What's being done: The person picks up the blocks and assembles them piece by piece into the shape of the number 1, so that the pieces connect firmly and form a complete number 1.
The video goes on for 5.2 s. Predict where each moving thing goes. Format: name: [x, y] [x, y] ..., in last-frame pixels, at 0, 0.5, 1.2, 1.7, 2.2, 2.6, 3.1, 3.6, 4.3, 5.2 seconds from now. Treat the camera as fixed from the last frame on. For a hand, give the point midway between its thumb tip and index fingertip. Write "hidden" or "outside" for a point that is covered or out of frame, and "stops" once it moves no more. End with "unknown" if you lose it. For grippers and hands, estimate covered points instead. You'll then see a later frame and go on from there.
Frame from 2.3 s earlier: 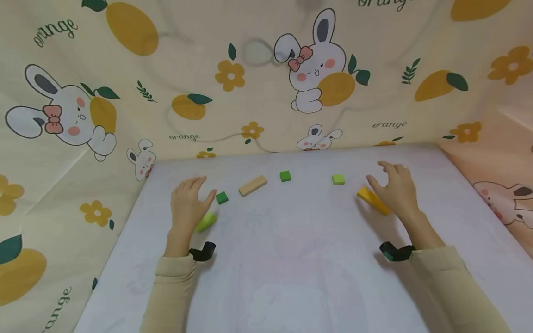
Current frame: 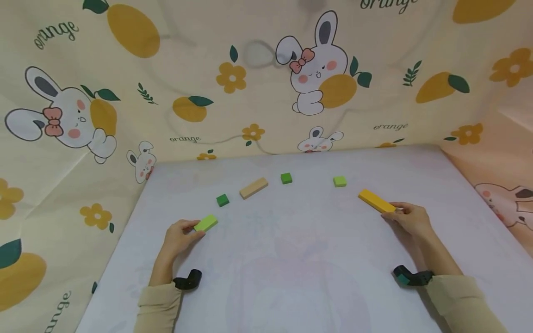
long yellow block: [376, 202] [371, 204] [357, 212] [343, 223] [327, 234] [315, 245] [304, 255] [301, 261] stops
right hand: [391, 208] [386, 208] [372, 216] [358, 226] [344, 237] [331, 246] [320, 257] [316, 260] stops

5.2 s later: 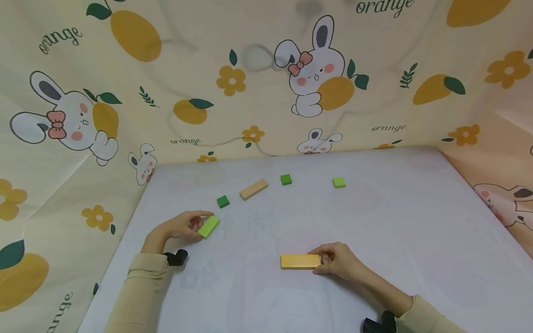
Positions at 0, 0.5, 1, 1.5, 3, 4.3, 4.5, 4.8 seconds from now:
light green rectangular block: [209, 226] [210, 227] [211, 225] [220, 228] [251, 230] [279, 231] [283, 232] [288, 234]
left hand: [212, 227] [214, 228] [214, 227] [224, 229] [255, 231] [284, 232] [287, 233] [292, 235]

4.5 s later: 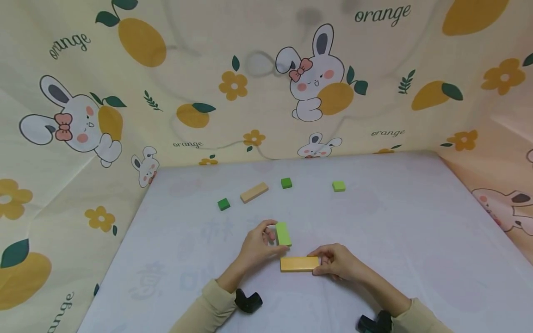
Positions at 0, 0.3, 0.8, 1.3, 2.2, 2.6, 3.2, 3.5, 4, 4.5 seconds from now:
light green rectangular block: [283, 234] [288, 236] [294, 239] [297, 243] stops
left hand: [287, 235] [292, 237] [299, 240] [302, 244] [301, 243] [300, 242] [287, 230] [277, 220] [261, 204] [253, 196]
right hand: [315, 265] [315, 265] [315, 266] [315, 266] [316, 265] [314, 262] [306, 254] stops

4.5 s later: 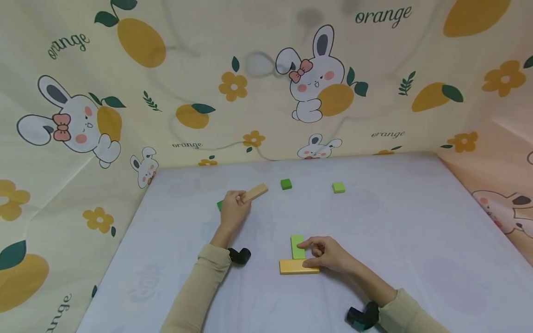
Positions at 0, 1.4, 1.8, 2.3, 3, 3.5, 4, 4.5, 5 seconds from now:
long natural wood block: [254, 192] [258, 198] [259, 199] [259, 198] [259, 199] [259, 202] [264, 207] [269, 211] [276, 212]
left hand: [252, 197] [259, 205] [262, 203] [261, 199] [261, 199] [262, 201] [267, 206] [273, 210] [279, 211]

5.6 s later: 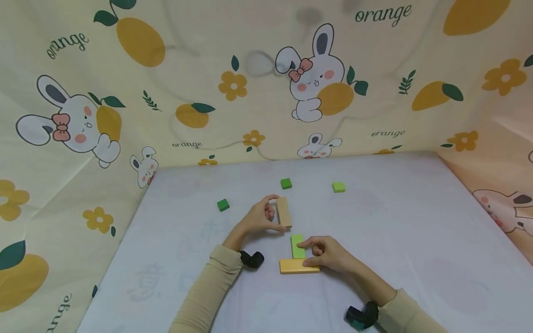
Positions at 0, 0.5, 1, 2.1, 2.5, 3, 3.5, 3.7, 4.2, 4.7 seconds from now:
long natural wood block: [284, 213] [291, 215] [294, 218] stops
left hand: [287, 212] [294, 214] [297, 217] [297, 217] [297, 216] [297, 222] [300, 244] [303, 252] stops
right hand: [305, 255] [306, 255] [305, 255] [305, 255] [305, 255] [305, 255] [312, 245] [319, 234] [333, 209] [344, 189]

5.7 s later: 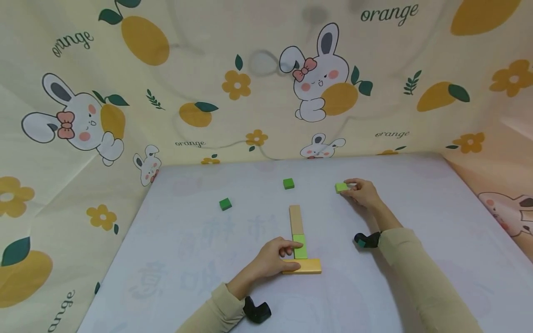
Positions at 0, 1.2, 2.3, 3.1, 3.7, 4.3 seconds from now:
small light green square block: [341, 187] [328, 192] [306, 194] [299, 197] stops
right hand: [348, 187] [335, 192] [313, 193] [306, 197] stops

